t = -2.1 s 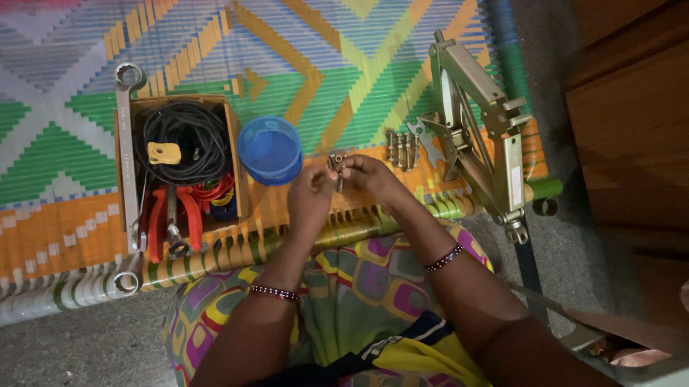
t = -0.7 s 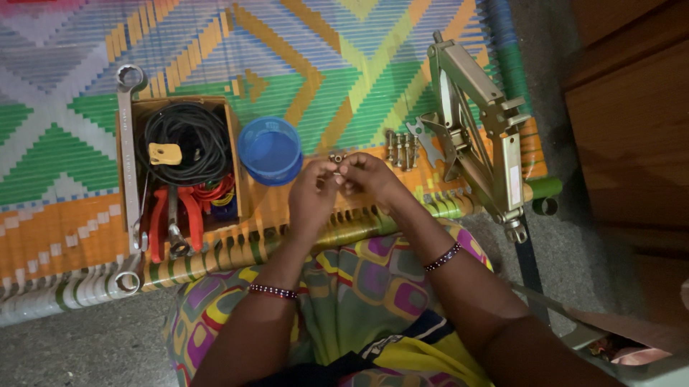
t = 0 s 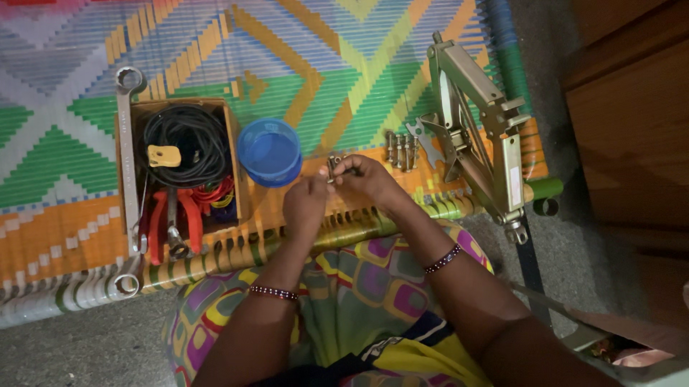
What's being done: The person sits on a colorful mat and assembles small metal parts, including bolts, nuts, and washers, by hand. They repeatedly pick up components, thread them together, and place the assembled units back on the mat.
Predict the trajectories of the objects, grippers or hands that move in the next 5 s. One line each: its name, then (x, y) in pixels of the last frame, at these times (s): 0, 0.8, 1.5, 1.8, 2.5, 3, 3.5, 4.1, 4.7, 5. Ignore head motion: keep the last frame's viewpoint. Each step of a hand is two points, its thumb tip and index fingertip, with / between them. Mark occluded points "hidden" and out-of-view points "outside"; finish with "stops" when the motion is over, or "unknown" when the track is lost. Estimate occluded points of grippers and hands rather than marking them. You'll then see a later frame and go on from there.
left hand: (323, 170)/(328, 188) (324, 173)/(328, 190) (332, 178)/(325, 180) (323, 174)/(329, 193) (327, 178)/(326, 178) (333, 179)/(327, 168) (327, 175)/(319, 188) (332, 179)/(327, 169) (320, 174)/(322, 189) (321, 174)/(319, 190)

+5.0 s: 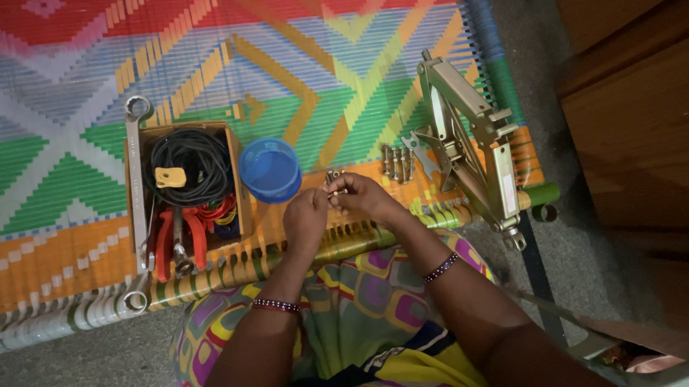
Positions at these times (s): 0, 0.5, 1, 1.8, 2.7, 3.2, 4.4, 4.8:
right hand: (333, 200)/(327, 192) (344, 174)/(339, 172) (346, 169)/(336, 173) (344, 174)/(341, 187) (342, 180)/(336, 186) (339, 181)/(336, 186) (337, 189)/(337, 189) (333, 197)/(331, 194)

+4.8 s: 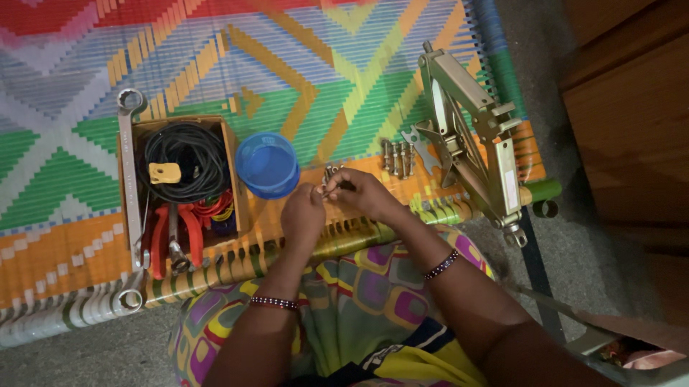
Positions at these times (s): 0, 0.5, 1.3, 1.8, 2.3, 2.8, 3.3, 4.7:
silver bolt: (325, 192) (326, 192) (387, 169) stops
small hex nut: hidden hidden (323, 188) (324, 188) (324, 198) (324, 203) (321, 200) (321, 196)
left hand: (316, 189)/(315, 194) (317, 190)/(315, 191) (318, 189)/(319, 188) (321, 199)/(321, 178) (325, 200)/(326, 190) (326, 202)/(320, 192) (323, 199)/(320, 192) (320, 193)/(319, 182)
right hand: (332, 194)/(330, 191) (330, 196)/(330, 194) (378, 161)/(372, 159) (351, 177)/(342, 167) (335, 199)/(334, 184) (344, 185)/(338, 179) (331, 193)/(332, 186) (337, 186)/(343, 180)

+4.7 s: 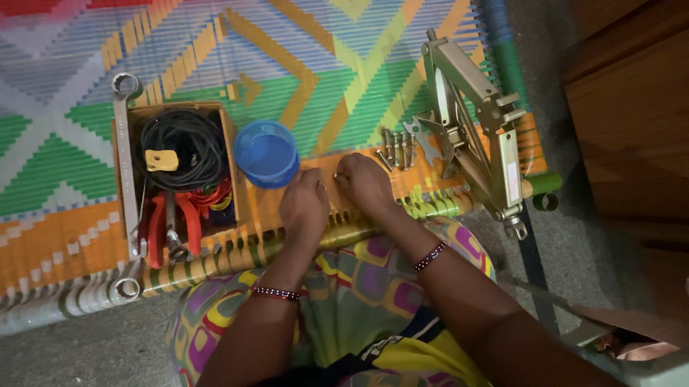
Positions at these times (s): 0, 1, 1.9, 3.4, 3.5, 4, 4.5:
silver bolt: hidden (328, 170) (328, 173) (331, 231) (352, 239) (365, 256) (367, 264)
small hex nut: (336, 175) (335, 164) hidden (451, 259) (443, 291) (398, 312) (399, 340)
left hand: (319, 183)/(318, 172) (317, 174)/(317, 174) (319, 174)/(323, 168) (325, 249)/(338, 234) (347, 255)/(361, 243) (360, 258)/(371, 262) (354, 268)/(360, 281)
right hand: (337, 176)/(343, 171) (338, 176)/(334, 140) (357, 156)/(347, 138) (430, 221)/(435, 216) (414, 231)/(419, 223) (381, 248)/(377, 235) (378, 271)/(376, 260)

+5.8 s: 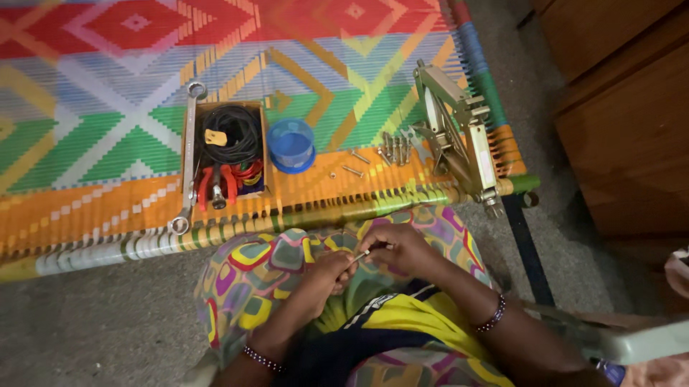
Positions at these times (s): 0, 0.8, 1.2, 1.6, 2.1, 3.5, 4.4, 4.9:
left hand: (349, 257)/(348, 271) (351, 250)/(349, 265) (351, 253)/(351, 267) (357, 264)/(358, 276) (358, 260)/(355, 257) (354, 258)/(357, 247) stops
right hand: (369, 257)/(366, 250) (371, 246)/(364, 240) (368, 248)/(363, 235) (368, 248)/(365, 234) (367, 256)/(366, 247) (362, 257)/(364, 247) (360, 258)/(361, 246) (359, 256)/(359, 246)

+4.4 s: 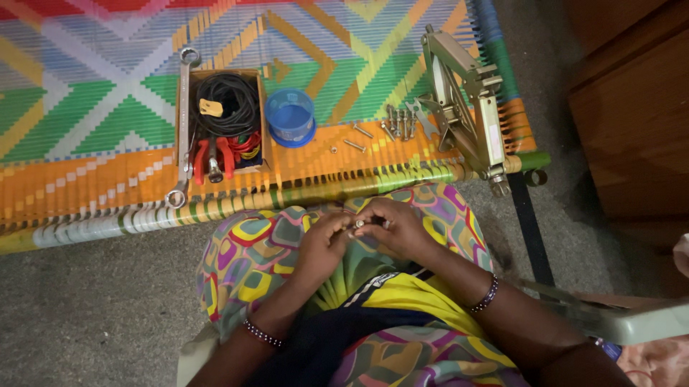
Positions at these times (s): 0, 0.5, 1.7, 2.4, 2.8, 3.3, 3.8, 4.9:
small hex nut: (358, 224) (357, 223) (357, 223) (357, 222) (357, 220) (356, 218) (356, 216) (355, 206)
left hand: (350, 233)/(350, 221) (352, 232)/(352, 223) (352, 231)/(351, 225) (357, 236)/(350, 229) (353, 234)/(350, 227) (353, 234)/(351, 226) (347, 227)/(356, 230) (347, 217)/(356, 223)
right hand: (358, 233)/(359, 220) (356, 230)/(357, 220) (357, 230)/(360, 220) (356, 231)/(360, 221) (356, 231)/(358, 221) (356, 229)/(359, 219) (357, 222)/(354, 215) (372, 204)/(368, 200)

